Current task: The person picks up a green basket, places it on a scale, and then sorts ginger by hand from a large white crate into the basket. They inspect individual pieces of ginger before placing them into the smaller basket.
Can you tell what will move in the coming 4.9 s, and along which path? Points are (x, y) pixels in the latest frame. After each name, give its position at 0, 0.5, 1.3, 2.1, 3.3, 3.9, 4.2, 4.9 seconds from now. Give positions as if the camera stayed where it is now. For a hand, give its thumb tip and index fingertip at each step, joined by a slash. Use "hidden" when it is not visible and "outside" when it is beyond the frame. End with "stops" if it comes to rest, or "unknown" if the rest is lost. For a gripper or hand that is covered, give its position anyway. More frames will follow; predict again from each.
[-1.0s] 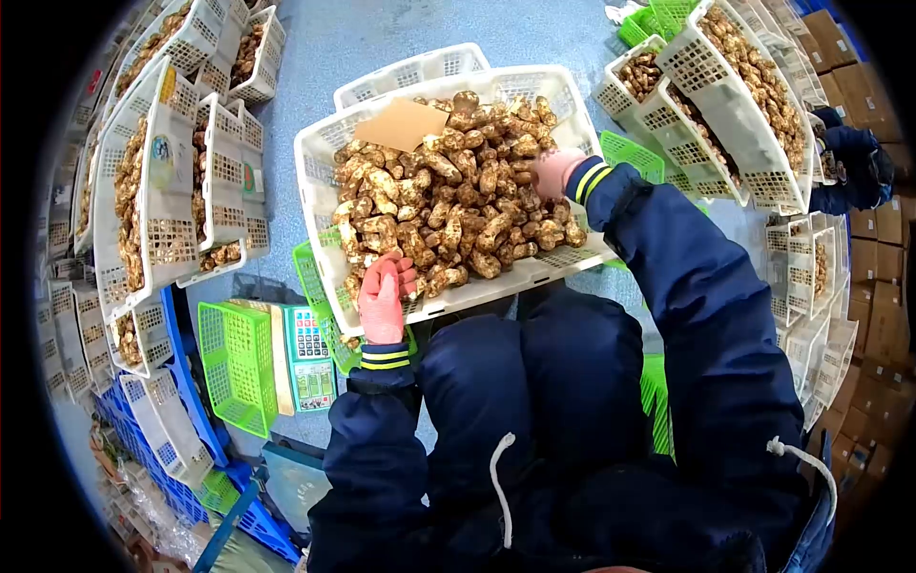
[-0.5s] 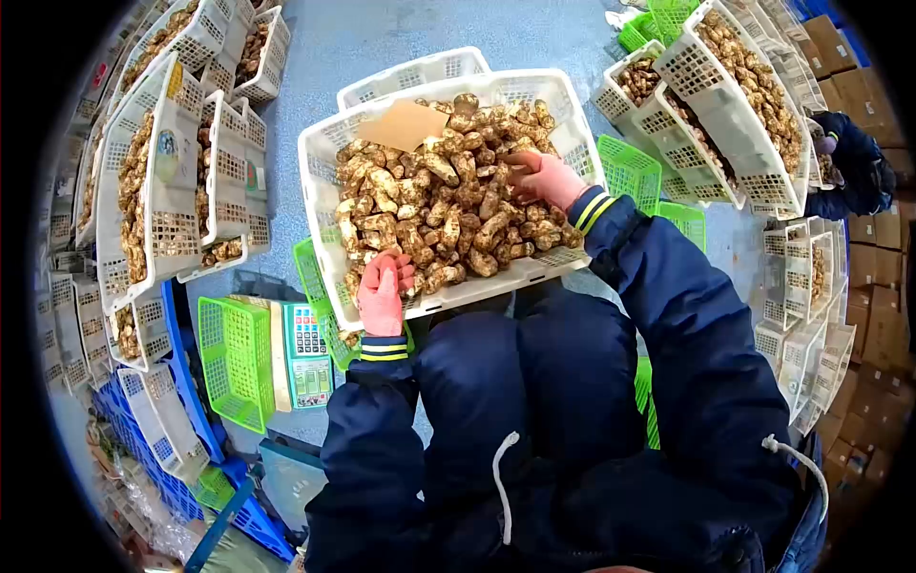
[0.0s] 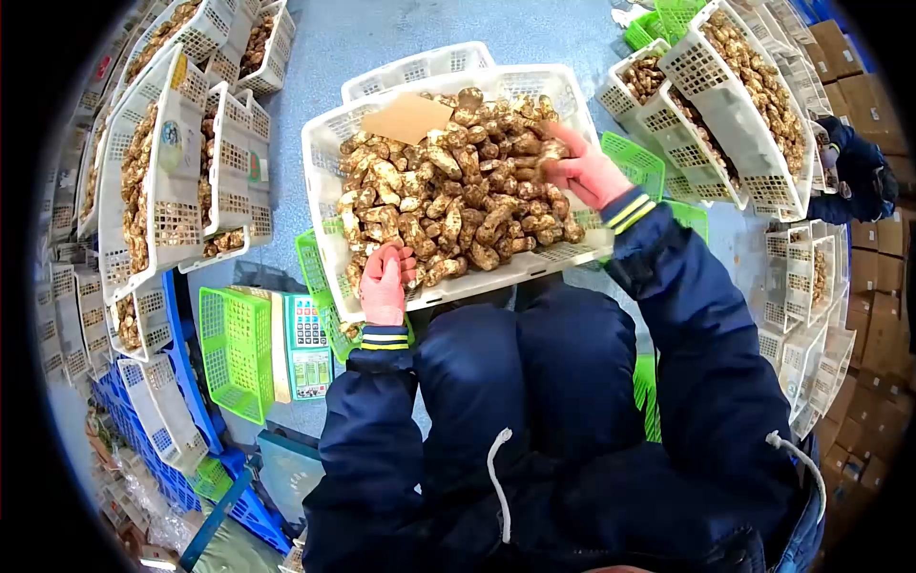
pale brown ginger piece: (552, 155) (636, 182) hidden hidden hidden hidden hidden hidden
brown ginger piece: hidden hidden (523, 172) (536, 155) hidden hidden hidden hidden
knobby ginger piece: hidden hidden hidden hidden hidden hidden (394, 274) (434, 251)
left hand: (391, 248)/(396, 239) (389, 247)/(393, 239) (393, 248)/(397, 239) (410, 247)/(416, 229) (359, 264)/(339, 245) (400, 264)/(391, 254) (403, 265)/(393, 256) (421, 245)/(432, 234)
right hand: (553, 165)/(541, 128) (648, 188)/(646, 145) (524, 177)/(527, 162) (531, 185)/(521, 128) (555, 152)/(561, 153) (528, 169)/(529, 157) (507, 165)/(513, 162) (481, 189)/(470, 185)

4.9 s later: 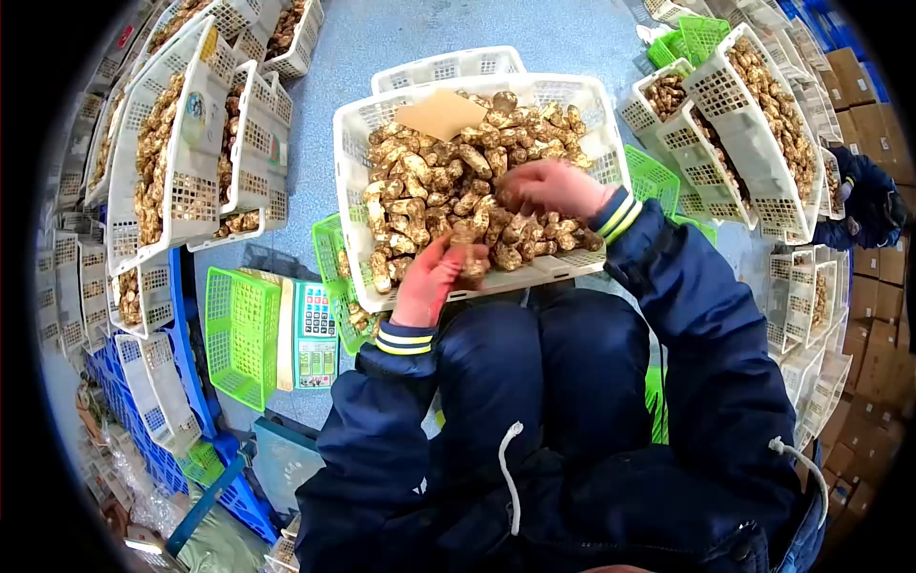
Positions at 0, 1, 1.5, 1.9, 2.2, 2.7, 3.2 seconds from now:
knobby ginger piece: (467, 246) (362, 322) hidden hidden hidden hidden hidden
left hand: (455, 239)/(464, 230) (342, 322)/(348, 298) (340, 320)/(347, 304) (400, 266)/(397, 254) stops
right hand: (517, 189)/(504, 185) (554, 197)/(543, 203) (519, 232)/(512, 211) (531, 131)/(545, 105) (559, 137)/(550, 119) (546, 166)/(543, 151) (565, 152)/(545, 136)

